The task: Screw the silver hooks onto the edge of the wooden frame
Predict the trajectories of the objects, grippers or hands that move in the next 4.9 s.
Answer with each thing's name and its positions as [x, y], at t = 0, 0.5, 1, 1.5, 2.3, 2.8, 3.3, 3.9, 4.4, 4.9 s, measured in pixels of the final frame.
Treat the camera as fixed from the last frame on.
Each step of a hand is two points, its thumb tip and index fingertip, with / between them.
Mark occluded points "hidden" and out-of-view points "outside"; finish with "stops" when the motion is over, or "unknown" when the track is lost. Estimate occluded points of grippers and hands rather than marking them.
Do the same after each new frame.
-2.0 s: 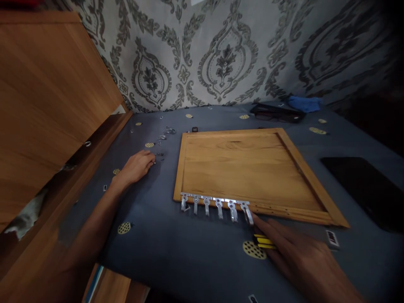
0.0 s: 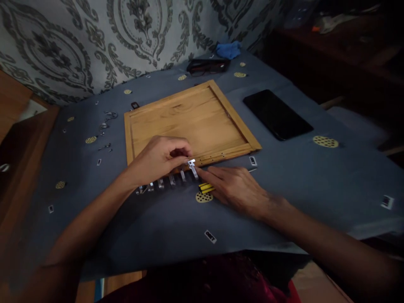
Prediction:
yellow and black screwdriver: [208, 188] [207, 189] [207, 189] [207, 188] [207, 188] [208, 187] [210, 188] [210, 187] [264, 166] [203, 125]
left hand: [187, 159]/[189, 161] [187, 161]/[189, 164] [189, 160]/[189, 165] [193, 161]/[191, 167] [192, 160]/[194, 165] [196, 184]/[184, 162] [197, 179]/[189, 165] [198, 179]/[189, 169] stops
right hand: [212, 179]/[192, 169] [212, 179]/[194, 170] [211, 178]/[193, 168] [213, 179]/[193, 169] [211, 178]/[193, 169] [212, 179]/[193, 170] [211, 180]/[193, 172] [213, 180]/[194, 173] [235, 155]/[216, 132] [195, 93]/[197, 119]

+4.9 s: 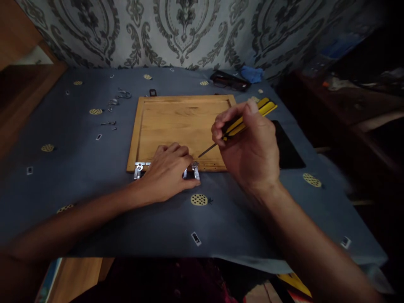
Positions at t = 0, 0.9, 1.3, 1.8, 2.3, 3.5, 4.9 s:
yellow and black screwdriver: [235, 129] [228, 139] [217, 141] [217, 138] [217, 142] [220, 142] [215, 145]
right hand: [243, 95]/[230, 122] [235, 116]/[223, 132] [218, 123]/[204, 143] [204, 135]/[203, 135] [212, 134]/[212, 138] [220, 134]/[226, 132] [208, 143]/[224, 137]

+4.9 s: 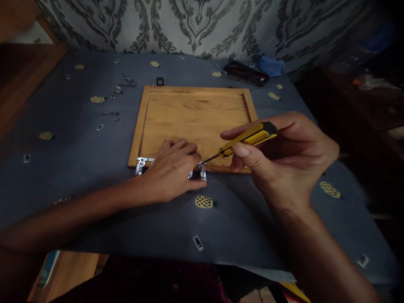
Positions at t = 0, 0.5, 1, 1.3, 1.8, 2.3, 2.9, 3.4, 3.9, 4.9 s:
yellow and black screwdriver: [235, 145] [236, 146] [239, 147] [237, 146] [238, 147] [249, 142] [240, 145] [239, 146] [246, 146] [251, 142]
right hand: [227, 143]/[247, 137] [231, 143]/[248, 135] [238, 138]/[252, 134] [233, 141]/[248, 126] [235, 141]/[252, 132] [242, 138]/[266, 123] [235, 142]/[252, 135] [233, 142]/[251, 127] [246, 135]/[266, 128] [265, 131]/[287, 115]

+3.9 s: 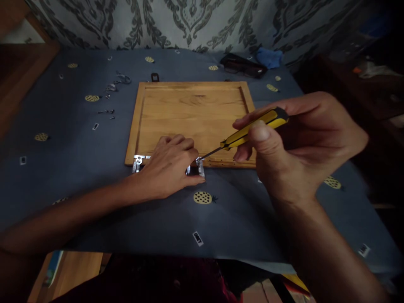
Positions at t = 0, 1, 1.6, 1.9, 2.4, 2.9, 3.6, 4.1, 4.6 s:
right hand: [241, 126]/[260, 117] [260, 121]/[282, 103] [242, 127]/[260, 111] [238, 126]/[262, 111] [233, 129]/[258, 115] [240, 131]/[247, 111] [243, 128]/[262, 123] [227, 136]/[255, 127] [235, 129]/[250, 110]

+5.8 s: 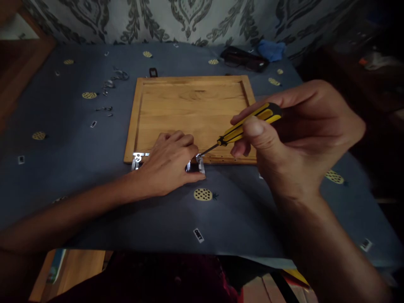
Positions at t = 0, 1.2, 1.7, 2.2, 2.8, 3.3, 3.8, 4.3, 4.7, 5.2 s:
yellow and black screwdriver: [237, 133] [250, 125] [242, 127] [258, 122] [237, 130] [233, 133] [245, 130] [235, 132] [234, 134] [241, 131]
right hand: [236, 120]/[257, 114] [262, 107]/[275, 113] [241, 122]/[260, 98] [267, 112]/[301, 103] [229, 125]/[267, 113] [230, 130]/[240, 124] [247, 119]/[272, 116] [230, 126]/[252, 121] [232, 130]/[244, 125] [236, 127]/[255, 123]

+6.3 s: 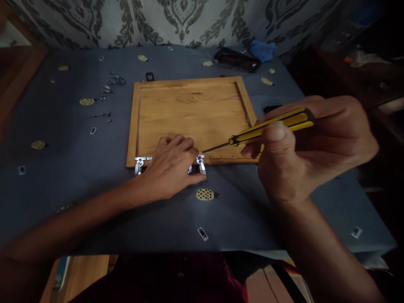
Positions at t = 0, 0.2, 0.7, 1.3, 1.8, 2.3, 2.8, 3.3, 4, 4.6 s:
yellow and black screwdriver: [252, 134] [245, 136] [236, 140] [236, 142] [238, 139] [238, 141] [237, 141] stops
right hand: [259, 125]/[272, 126] [248, 127]/[264, 130] [228, 137]/[245, 119] [224, 139]/[244, 133] [235, 135]/[248, 120] [233, 135]/[246, 131] [230, 136]/[245, 128] [231, 130]/[248, 128] [223, 142]/[251, 134] [222, 139]/[248, 134]

